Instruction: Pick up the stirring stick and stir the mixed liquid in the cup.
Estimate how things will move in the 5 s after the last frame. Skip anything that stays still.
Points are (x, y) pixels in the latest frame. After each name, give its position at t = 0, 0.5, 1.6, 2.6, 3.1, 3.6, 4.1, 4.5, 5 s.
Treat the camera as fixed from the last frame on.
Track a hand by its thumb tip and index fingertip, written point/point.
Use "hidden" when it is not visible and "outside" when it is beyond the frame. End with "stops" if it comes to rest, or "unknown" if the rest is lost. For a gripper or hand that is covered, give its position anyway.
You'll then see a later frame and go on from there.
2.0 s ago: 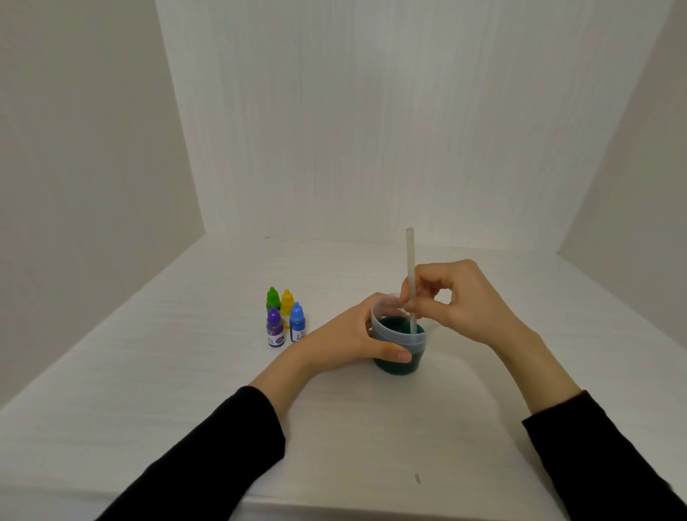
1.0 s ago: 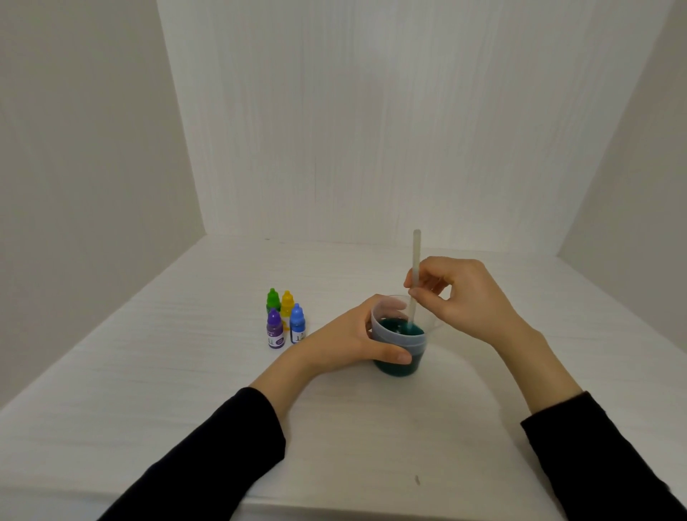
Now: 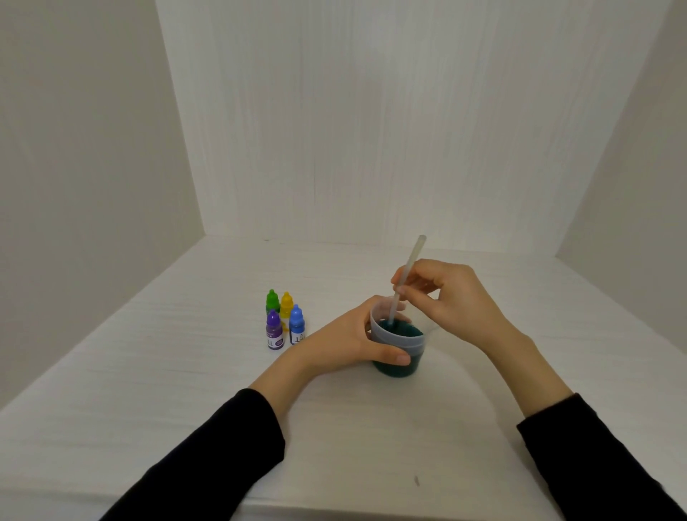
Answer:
translucent plastic stirring stick: (400, 284) (418, 287) (421, 288) (413, 285) (410, 289) (402, 286) (429, 287) (398, 291) (422, 286)
right hand: (398, 288)/(390, 282) (412, 304)/(405, 304) (417, 301)/(408, 301) (410, 288)/(400, 286) (399, 306)/(392, 303) (399, 287)/(390, 283) (420, 305)/(414, 306) (391, 302)/(382, 296) (416, 290)/(407, 288)

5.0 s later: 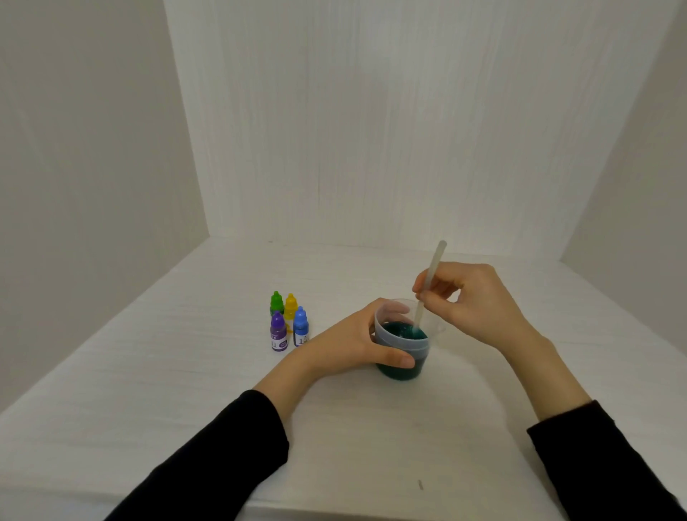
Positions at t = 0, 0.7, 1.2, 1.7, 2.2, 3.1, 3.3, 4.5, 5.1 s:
translucent plastic stirring stick: (426, 289) (403, 293) (417, 292) (423, 294) (398, 297) (423, 292) (409, 296) (397, 296) (419, 291)
left hand: (410, 358)/(408, 311) (406, 360)/(410, 313) (385, 352)/(400, 303) (382, 347)/(406, 315) (387, 349)/(403, 311) (379, 344)/(404, 309) stops
right hand: (420, 293)/(411, 292) (397, 300)/(387, 295) (412, 295)/(405, 292) (415, 312)/(405, 311) (390, 302)/(382, 297) (414, 304)/(405, 309) (397, 309)/(389, 305) (386, 306)/(378, 301) (412, 296)/(404, 294)

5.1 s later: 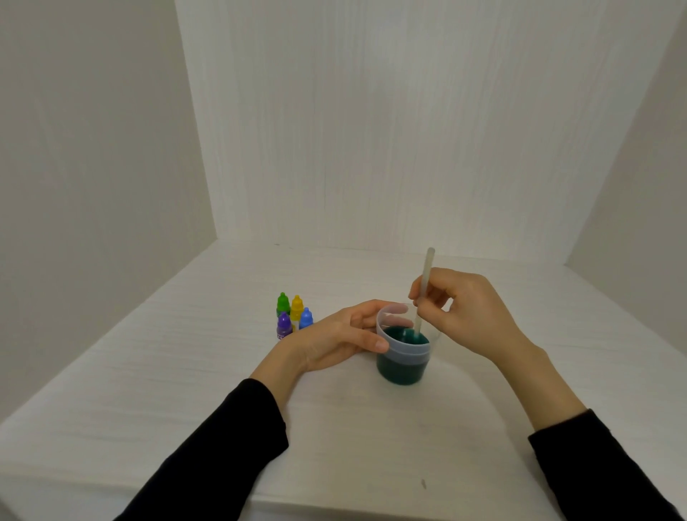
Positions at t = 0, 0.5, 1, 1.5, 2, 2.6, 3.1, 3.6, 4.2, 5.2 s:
translucent plastic stirring stick: (423, 293) (415, 296) (401, 295) (425, 297) (398, 295) (429, 297) (402, 294) (419, 296) stops
right hand: (416, 298)/(408, 297) (401, 311)/(395, 310) (401, 294)/(390, 290) (417, 307)/(410, 307) (393, 298)/(383, 293) (423, 304)/(414, 306) (392, 303)/(386, 296) (415, 295)/(407, 292) (403, 310)/(394, 309) (408, 304)/(400, 306)

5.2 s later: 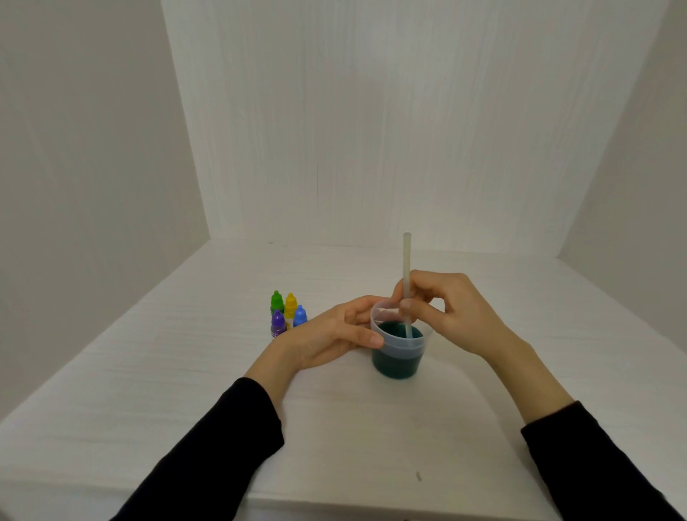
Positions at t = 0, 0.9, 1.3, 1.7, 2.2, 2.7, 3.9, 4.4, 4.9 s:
translucent plastic stirring stick: (407, 291) (412, 289) (403, 291) (392, 290) (409, 292) (393, 289) (404, 286) (412, 289) (399, 292)
right hand: (401, 299)/(393, 302) (406, 289)/(397, 286) (395, 303)/(389, 299) (386, 292)/(379, 289) (397, 298)/(391, 298) (382, 298)/(378, 295) (390, 307)/(388, 294) (406, 301)/(401, 296) (383, 316)/(381, 304)

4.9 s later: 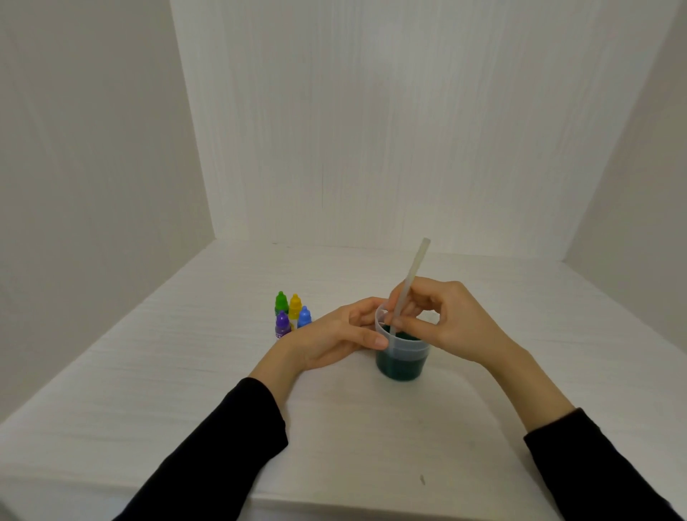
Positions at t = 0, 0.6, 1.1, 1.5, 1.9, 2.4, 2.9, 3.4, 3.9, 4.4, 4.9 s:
translucent plastic stirring stick: (404, 294) (410, 295) (420, 298) (398, 293) (409, 296) (407, 297) (410, 297) (406, 293) (403, 295) (412, 297) (397, 297)
right hand: (388, 318)/(386, 306) (405, 300)/(397, 294) (408, 317)/(405, 315) (389, 310)/(384, 299) (403, 302)/(394, 299) (395, 320)/(388, 313) (406, 301)/(398, 298) (388, 316)/(386, 308) (402, 299)/(392, 295) (398, 316)/(397, 314) (395, 303)/(384, 296)

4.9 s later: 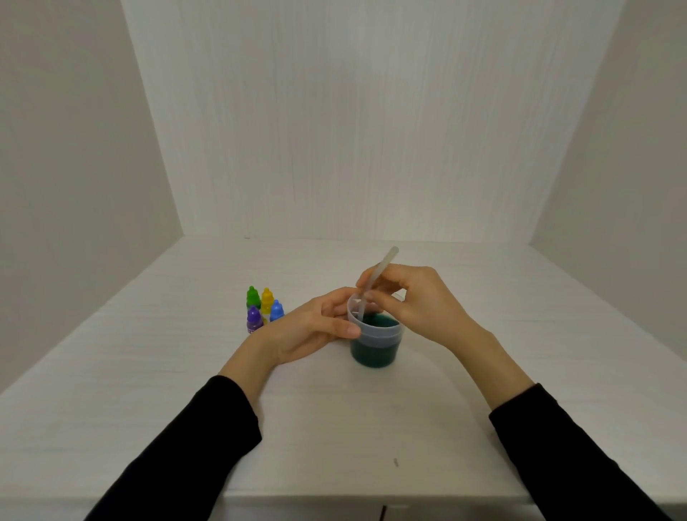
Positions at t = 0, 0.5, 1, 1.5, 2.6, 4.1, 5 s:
translucent plastic stirring stick: (368, 286) (387, 283) (370, 286) (387, 286) (372, 286) (385, 284) (376, 285)
right hand: (367, 292)/(355, 286) (380, 299)/(374, 298) (368, 292)/(358, 286) (377, 301)/(372, 300) (361, 299)/(354, 293) (383, 288)/(372, 287) (372, 286)/(362, 282)

